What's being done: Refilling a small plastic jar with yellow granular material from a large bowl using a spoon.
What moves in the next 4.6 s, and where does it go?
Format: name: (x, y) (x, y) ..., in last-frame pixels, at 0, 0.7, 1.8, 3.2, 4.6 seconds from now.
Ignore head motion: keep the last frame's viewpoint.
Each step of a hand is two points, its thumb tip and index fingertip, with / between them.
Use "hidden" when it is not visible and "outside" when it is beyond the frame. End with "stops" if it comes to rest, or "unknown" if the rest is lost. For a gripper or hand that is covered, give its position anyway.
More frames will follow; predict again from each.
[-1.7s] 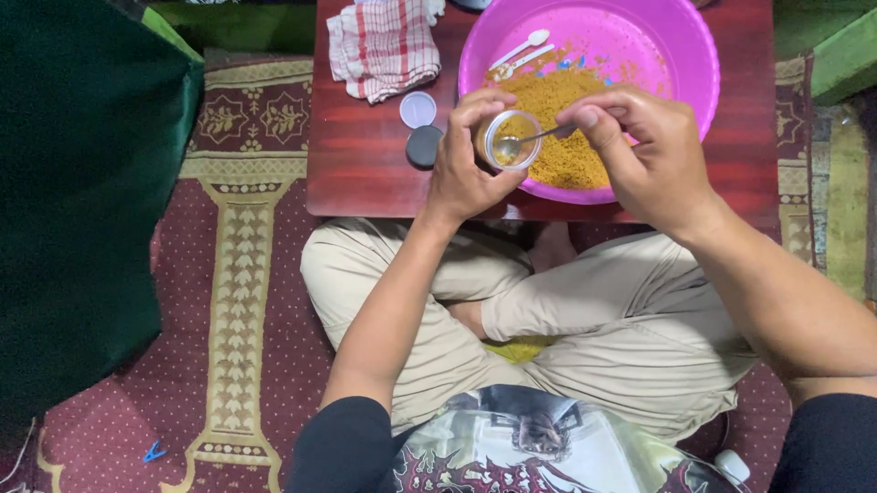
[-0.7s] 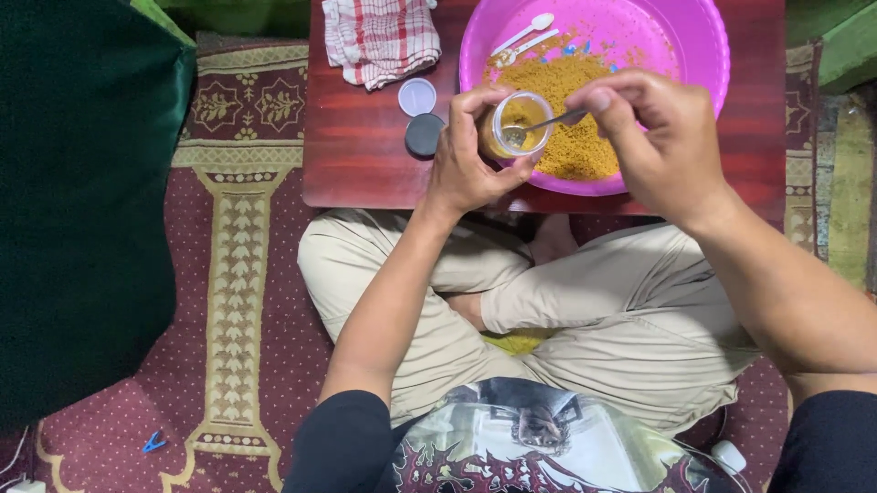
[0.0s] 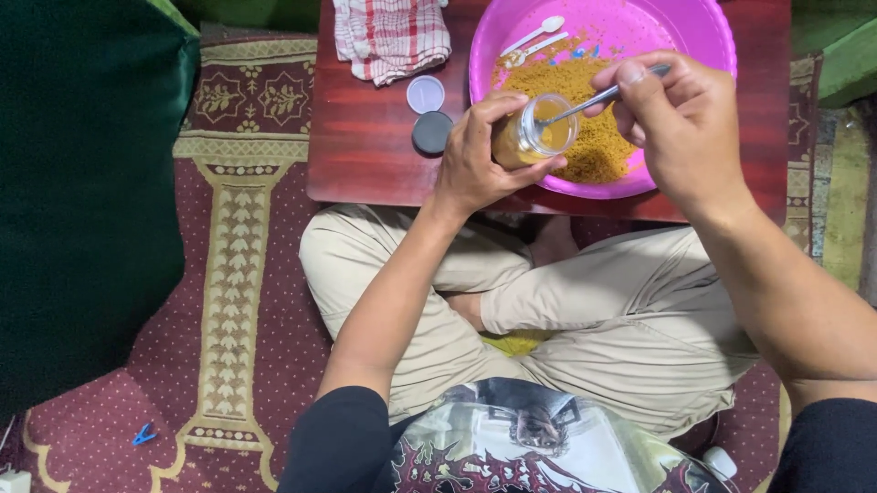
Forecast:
small clear plastic jar: (534, 133) (536, 134) (529, 123) (527, 132) (509, 108)
metal spoon: (592, 101) (594, 100) (614, 91) (578, 120) (594, 144)
left hand: (559, 162)/(517, 99) (562, 164)/(518, 101) (548, 158)/(524, 86) (543, 160)/(519, 96) (532, 128)/(493, 72)
right hand: (627, 77)/(608, 82) (632, 72)/(611, 80) (661, 61)/(636, 70) (610, 114)/(598, 107) (606, 158)/(602, 148)

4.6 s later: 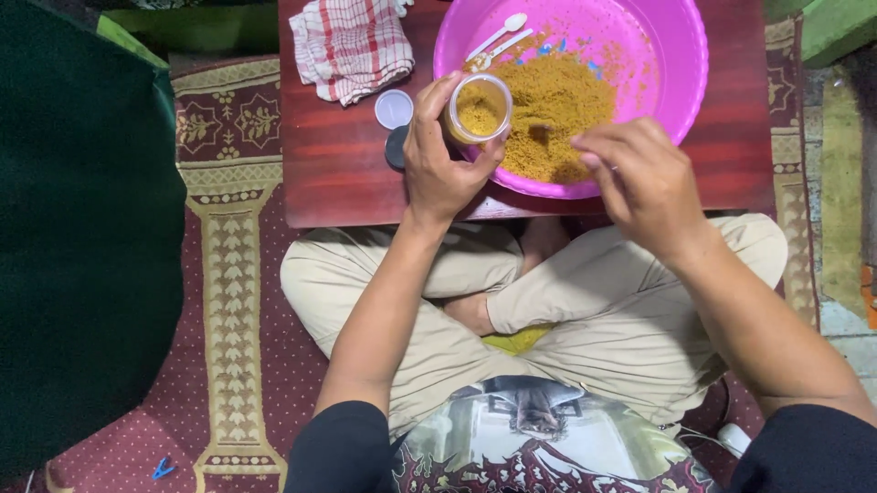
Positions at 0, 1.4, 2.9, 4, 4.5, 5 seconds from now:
metal spoon: (570, 140) (619, 97) (586, 138) (582, 109) (548, 150) (559, 87)
right hand: (585, 154)/(579, 143) (643, 96)/(635, 94) (609, 144)/(597, 139) (598, 103)/(590, 91) (563, 155)/(555, 148) (572, 96)/(564, 89)

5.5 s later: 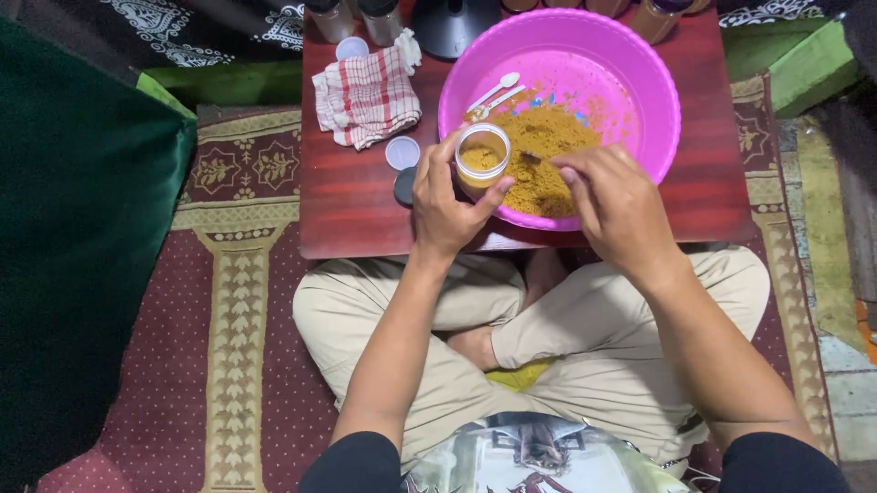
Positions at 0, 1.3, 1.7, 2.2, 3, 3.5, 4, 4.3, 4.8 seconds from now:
metal spoon: (554, 162) (549, 164) (553, 142) (536, 173) (571, 147) (585, 143) (638, 143) (596, 154) (557, 183)
right hand: (567, 169)/(555, 165) (559, 166)/(551, 164) (567, 139)/(557, 140) (548, 171)/(540, 172) (591, 148)/(580, 143) (605, 146)/(593, 140) (668, 131)/(655, 136) (611, 145)/(597, 155) (569, 179)/(559, 181)

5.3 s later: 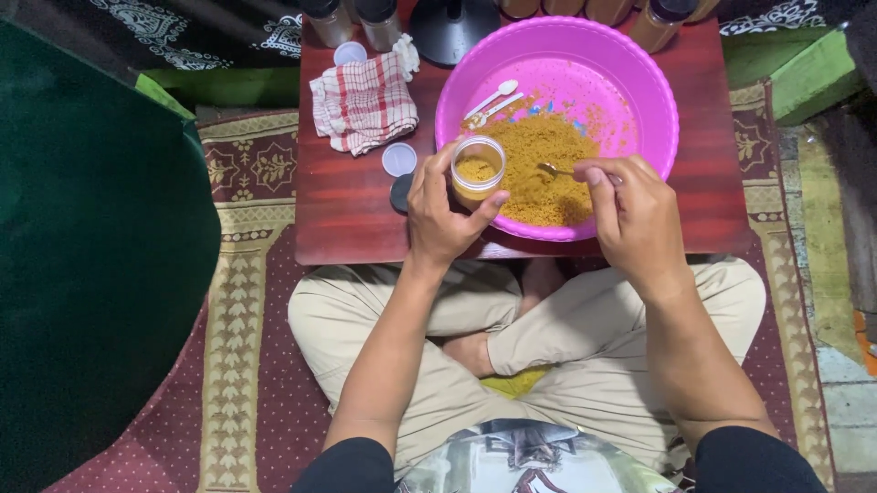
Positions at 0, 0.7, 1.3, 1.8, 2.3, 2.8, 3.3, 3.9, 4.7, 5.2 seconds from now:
small clear plastic jar: (477, 170) (479, 168) (490, 171) (494, 180) (501, 185) (504, 188) (504, 188) (499, 193) (502, 190) (507, 186)
metal spoon: (571, 173) (598, 156) (593, 161) (634, 144) (541, 192) (538, 186) (540, 186) (533, 194) (539, 182) (559, 177)
left hand: (513, 194)/(462, 142) (505, 187)/(462, 138) (514, 193)/(474, 140) (524, 205)/(479, 148) (522, 210)/(486, 153) (517, 207)/(491, 159) (520, 206)/(493, 157) (511, 212)/(495, 152) (513, 212)/(499, 154) (532, 211)/(500, 154)
right hand: (596, 169)/(578, 172) (618, 152)/(615, 141) (611, 148)/(604, 141) (671, 131)/(659, 124) (566, 218)/(551, 202) (565, 186)/(554, 177) (571, 186)/(563, 178) (561, 195)/(553, 190) (572, 181)/(560, 171) (584, 169)/(568, 162)

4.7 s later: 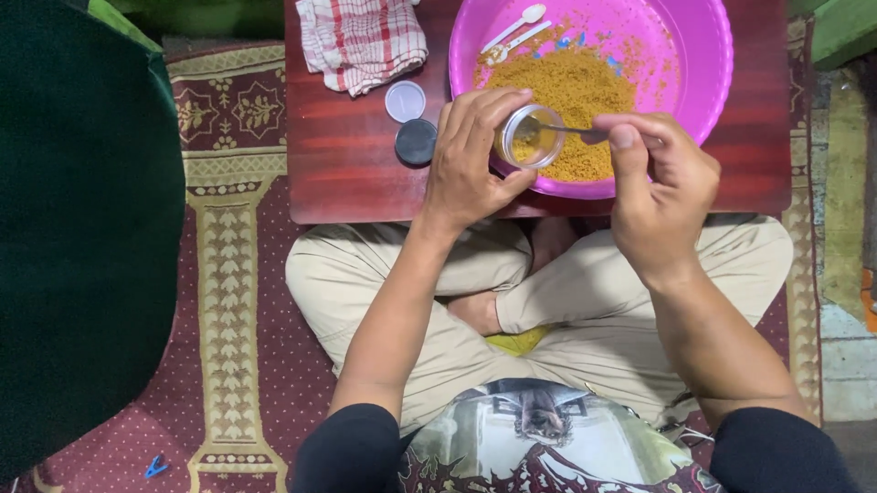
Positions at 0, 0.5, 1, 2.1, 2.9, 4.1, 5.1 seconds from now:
small clear plastic jar: (526, 138) (533, 135) (533, 137) (537, 140) (528, 139) (501, 124) (517, 128)
metal spoon: (575, 130) (598, 124) (596, 117) (597, 115) (580, 139) (671, 78) (658, 76)
left hand: (535, 164)/(527, 95) (557, 165)/(529, 95) (564, 168)/(529, 100) (566, 168)/(537, 99) (544, 160)/(521, 96) (537, 140)/(486, 80) (551, 153)/(506, 87)
right hand: (618, 131)/(602, 118) (629, 116)/(609, 107) (624, 97)/(605, 98) (625, 96)/(607, 96) (610, 130)/(595, 130) (710, 57)/(686, 53) (693, 53)/(667, 53)

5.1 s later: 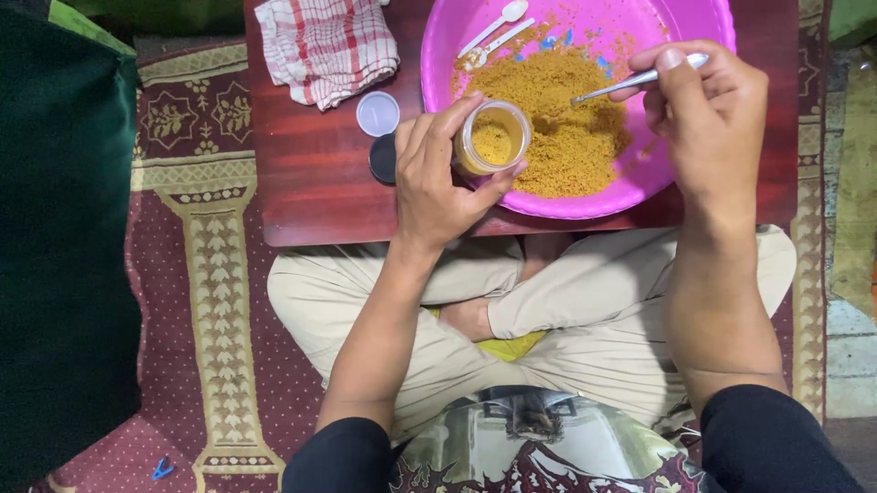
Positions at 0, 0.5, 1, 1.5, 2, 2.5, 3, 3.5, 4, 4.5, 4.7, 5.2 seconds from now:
small clear plastic jar: (491, 140) (497, 141) (501, 152) (503, 153) (503, 151) (504, 154) (500, 160) (504, 154) (505, 149) (502, 154) (503, 154) (505, 162)
metal spoon: (634, 81) (582, 109) (567, 156) (567, 157) (553, 154) (557, 155) (557, 188) (543, 184) (540, 167) (563, 166) (556, 166) (578, 152)
left hand: (527, 163)/(476, 98) (531, 171)/(487, 101) (519, 179)/(493, 107) (524, 178)/(493, 111) (522, 175)/(491, 108) (527, 179)/(493, 114) (531, 187)/(500, 119) (512, 186)/(494, 110) (508, 185)/(496, 112) (517, 188)/(494, 114) (516, 187)/(492, 113) (526, 188)/(489, 126)
right hand: (668, 57)/(643, 57) (637, 98)/(614, 91) (630, 155)/(609, 142) (614, 161)/(600, 153) (605, 159)/(589, 146) (606, 160)/(589, 145) (587, 194)/(568, 170) (565, 216)/(561, 197) (564, 191)/(562, 175) (594, 180)/(581, 158) (580, 171)/(565, 159) (610, 150)/(593, 135)

